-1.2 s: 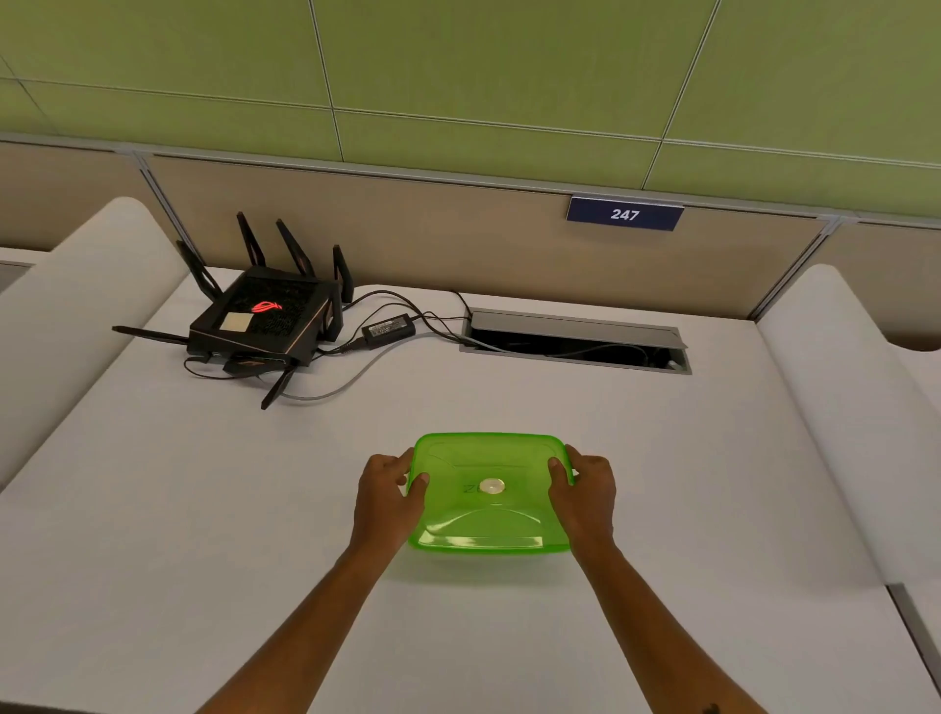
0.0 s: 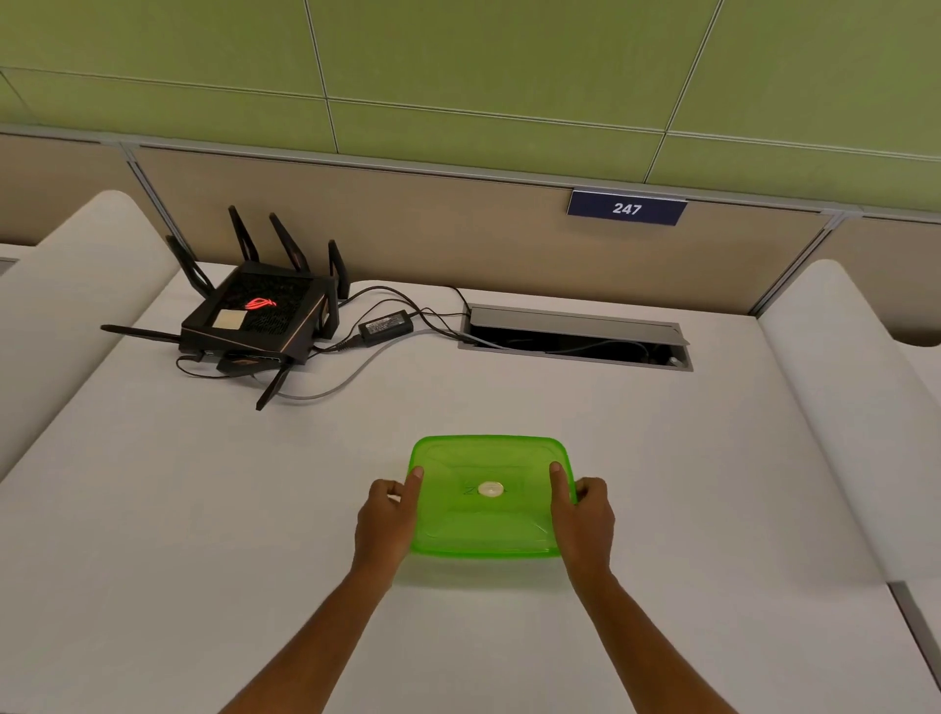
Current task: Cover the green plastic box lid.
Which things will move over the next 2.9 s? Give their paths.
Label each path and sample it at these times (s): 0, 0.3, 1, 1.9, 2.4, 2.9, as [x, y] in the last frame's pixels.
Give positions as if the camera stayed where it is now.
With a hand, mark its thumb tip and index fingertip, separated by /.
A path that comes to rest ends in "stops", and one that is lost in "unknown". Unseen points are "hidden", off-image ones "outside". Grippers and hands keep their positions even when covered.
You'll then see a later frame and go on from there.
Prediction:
green plastic box with lid: [490, 496] [490, 497] [489, 497] [485, 432] [497, 376] [495, 376]
left hand: [416, 471]/[406, 496] [415, 470]/[402, 499] [413, 473]/[402, 502] [410, 434]/[414, 423] [432, 373]/[434, 370] [433, 372]/[423, 366]
right hand: [559, 468]/[572, 496] [563, 465]/[572, 511] [564, 463]/[578, 513] [557, 440]/[559, 446] [558, 393]/[560, 393] [555, 390]/[568, 388]

